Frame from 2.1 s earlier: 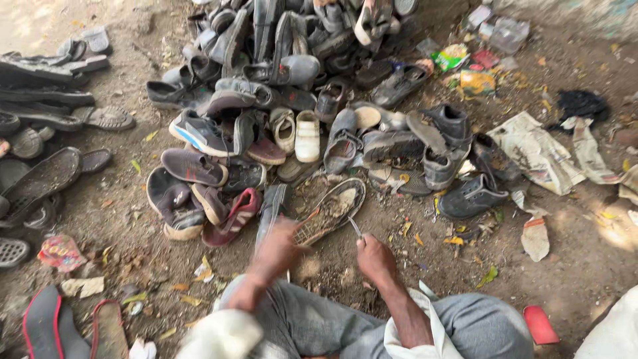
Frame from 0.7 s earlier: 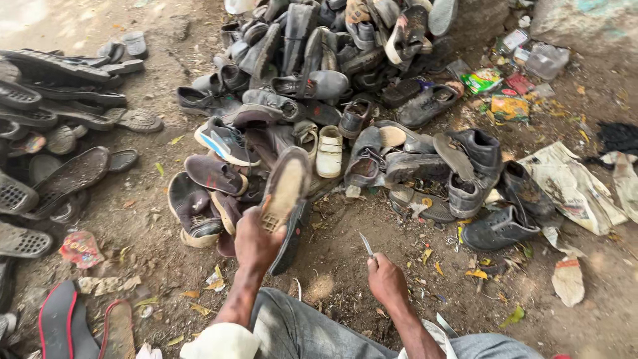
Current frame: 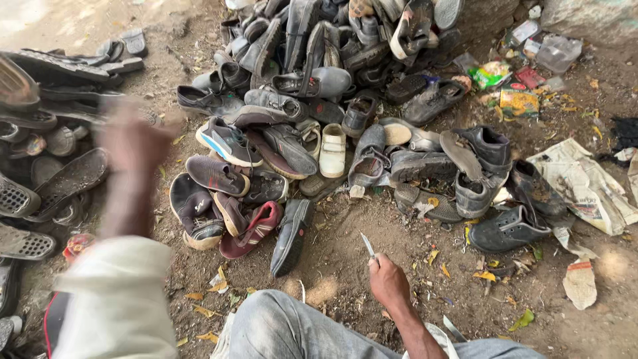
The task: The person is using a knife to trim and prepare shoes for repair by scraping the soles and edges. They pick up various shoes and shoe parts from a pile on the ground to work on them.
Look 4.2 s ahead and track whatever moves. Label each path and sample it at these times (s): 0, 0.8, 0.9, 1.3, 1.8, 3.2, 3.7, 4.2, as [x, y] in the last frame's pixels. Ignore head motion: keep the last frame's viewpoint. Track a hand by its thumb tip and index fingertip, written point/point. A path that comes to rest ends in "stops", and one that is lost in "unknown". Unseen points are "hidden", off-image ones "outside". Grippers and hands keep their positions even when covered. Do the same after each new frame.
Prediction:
small knife: [368, 246] [409, 237] [400, 241] [381, 252] hidden [387, 259] [378, 266] [383, 273]
dark grey strap shoe: [291, 237] [374, 227] [376, 228] [377, 234] [369, 231] [371, 232] [367, 225] [369, 224]
left hand: [182, 133]/[130, 104] [363, 235]/[360, 229] [355, 234]/[354, 230] [367, 252]/[360, 240] [371, 247]/[368, 248] [382, 252]/[371, 251] [380, 242]/[373, 243] [380, 247]/[375, 249]
right hand: [374, 261]/[373, 265] [403, 254]/[403, 253] [398, 258]/[400, 254] [384, 266]/[388, 262] [386, 259]/[387, 256] [391, 268]/[384, 267] [379, 274]/[372, 276] [377, 275]/[374, 275]

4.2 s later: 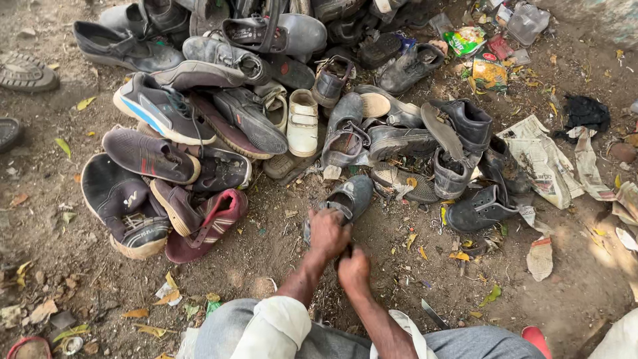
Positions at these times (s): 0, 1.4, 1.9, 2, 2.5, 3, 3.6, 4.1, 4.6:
dark grey strap shoe: [341, 206] [341, 205] [329, 197] [335, 193] [338, 198] [340, 196] [339, 196] [342, 198] [337, 201]
left hand: [347, 225]/[342, 227] [342, 221]/[336, 221] [340, 212]/[331, 215] [336, 208]/[327, 216] [349, 239]/[336, 235] [348, 225]/[345, 228] [352, 223]/[348, 229] [356, 220]/[349, 223] [356, 217]/[348, 221]
right hand: [344, 252]/[340, 252] [343, 244]/[340, 244] [330, 249]/[328, 249] [331, 260]/[328, 258] [335, 248]/[330, 251] [343, 261]/[339, 260] [336, 263]/[332, 264] [333, 261]/[326, 264] [330, 274]/[325, 274]

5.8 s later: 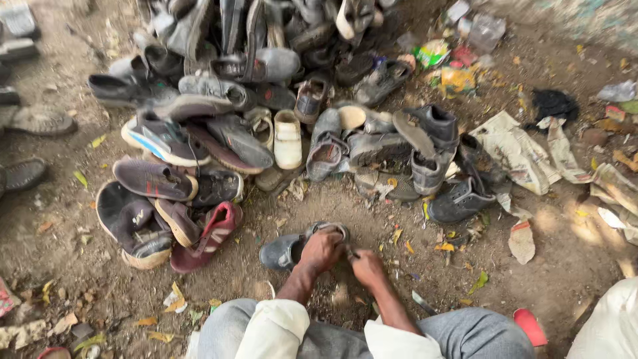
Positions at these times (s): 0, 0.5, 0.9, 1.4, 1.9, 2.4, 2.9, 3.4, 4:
small knife: [352, 253] [345, 249] [345, 254] [346, 262] [340, 259] [335, 267] [339, 223] [326, 229] [386, 189]
dark grey strap shoe: [299, 247] [297, 245] [298, 253] [301, 258] [303, 256] [302, 253] [299, 270] [295, 265] [325, 216]
left hand: [346, 243]/[341, 243] [344, 229]/[339, 229] [342, 228]/[341, 228] [340, 224]/[337, 224] [335, 222]/[329, 221] [327, 215]/[322, 218] [334, 258]/[338, 248] [336, 279]/[338, 272] [334, 262]/[333, 257]
right hand: [349, 251]/[349, 254] [345, 260]/[348, 263] [346, 261]/[346, 262] [345, 268]/[347, 267] [339, 276]/[341, 274] [336, 279]/[338, 275] [347, 236]/[347, 238] [329, 242]/[336, 238] [385, 207]/[390, 208]

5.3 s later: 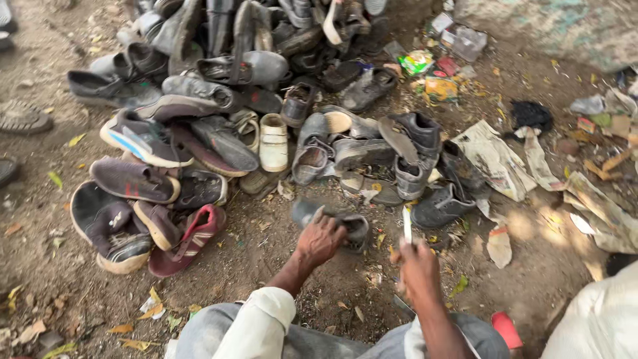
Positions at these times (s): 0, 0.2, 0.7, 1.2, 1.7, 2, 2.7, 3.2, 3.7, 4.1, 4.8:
small knife: [407, 226] [373, 219] [340, 242] [333, 239] [323, 253] [318, 273] [321, 270] [313, 283] [325, 265] [319, 260] [322, 267]
dark grey strap shoe: [331, 224] [318, 230] [318, 222] [317, 219] [318, 218] [320, 215] [314, 215] [313, 214] [322, 216] [320, 215] [315, 209]
left hand: [336, 240]/[337, 230] [337, 231]/[328, 228] [333, 232]/[329, 229] [327, 229]/[321, 228] [325, 223]/[322, 225] [327, 222]/[321, 221] [324, 221]/[317, 221] [324, 213]/[317, 214] [311, 223]/[302, 207] [328, 245]/[322, 240] [328, 233]/[324, 236]
right hand: [394, 239]/[389, 242] [374, 236]/[370, 239] [342, 252]/[338, 256] [332, 246]/[331, 254] [321, 266]/[321, 265] [318, 283]/[318, 287] [319, 272]/[318, 272] [314, 278]/[311, 278] [320, 266]/[321, 274] [323, 261]/[321, 269] [329, 270]/[325, 275]

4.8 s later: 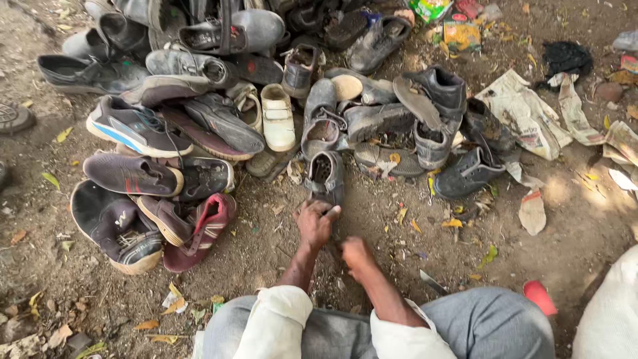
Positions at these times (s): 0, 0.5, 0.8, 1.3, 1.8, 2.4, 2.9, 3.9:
small knife: [337, 245] [340, 248] [341, 249] [356, 238] [357, 249] [346, 263] [344, 235] [343, 240]
dark grey strap shoe: [324, 187] [325, 196] [328, 195] [309, 207] [309, 210] [309, 206] [283, 234] [277, 238]
brown sole with honeycomb heel: hidden hidden hidden hidden hidden hidden [303, 241] [316, 246]
left hand: [341, 212]/[336, 215] [347, 214]/[341, 212] [347, 218]/[337, 224] [349, 220]/[344, 214] [356, 224]/[349, 221] [355, 220]/[349, 218] [328, 207]/[317, 207] [325, 209]/[327, 206]
right hand: [344, 248]/[341, 253] [334, 254]/[333, 254] [343, 254]/[341, 258] [360, 242]/[361, 251] [358, 255]/[359, 265] [346, 268]/[350, 274] [346, 241]/[346, 251] [347, 247]/[348, 260]

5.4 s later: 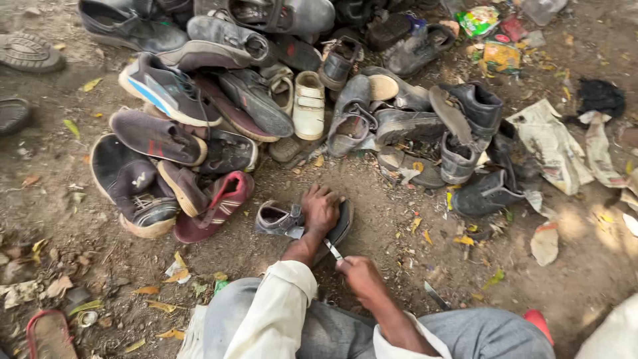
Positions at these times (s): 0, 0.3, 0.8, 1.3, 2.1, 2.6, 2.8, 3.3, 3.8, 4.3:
small knife: [334, 252] [342, 277] [365, 219] [349, 215] [352, 208] [336, 217] [336, 224] [360, 204] [355, 216] hidden
dark grey strap shoe: [286, 219] [287, 219] [295, 195] hidden hidden hidden hidden hidden hidden hidden
brown sole with honeycomb heel: [332, 231] [333, 231] [323, 236] [323, 236] [249, 183] hidden hidden hidden hidden hidden
grey lace-up shoe: [350, 116] [350, 116] [350, 116] [350, 116] [350, 116] [350, 116] [354, 100] [337, 175] [334, 192] [334, 189]
left hand: [337, 199]/[337, 198] [339, 194]/[339, 194] [289, 193]/[291, 173] [275, 266]/[262, 249] [272, 224]/[250, 209] [312, 155]/[304, 143] [354, 140]/[354, 120] [318, 201]/[321, 196] [334, 213]/[330, 207] [332, 212]/[329, 214]
right hand: [336, 261]/[335, 268] [355, 284]/[353, 293] [371, 232]/[371, 242] [353, 229]/[354, 237] [355, 224]/[352, 232] [346, 232]/[344, 234] [345, 234]/[345, 231] [361, 222]/[358, 230] [358, 227]/[359, 227] [349, 217]/[350, 216]

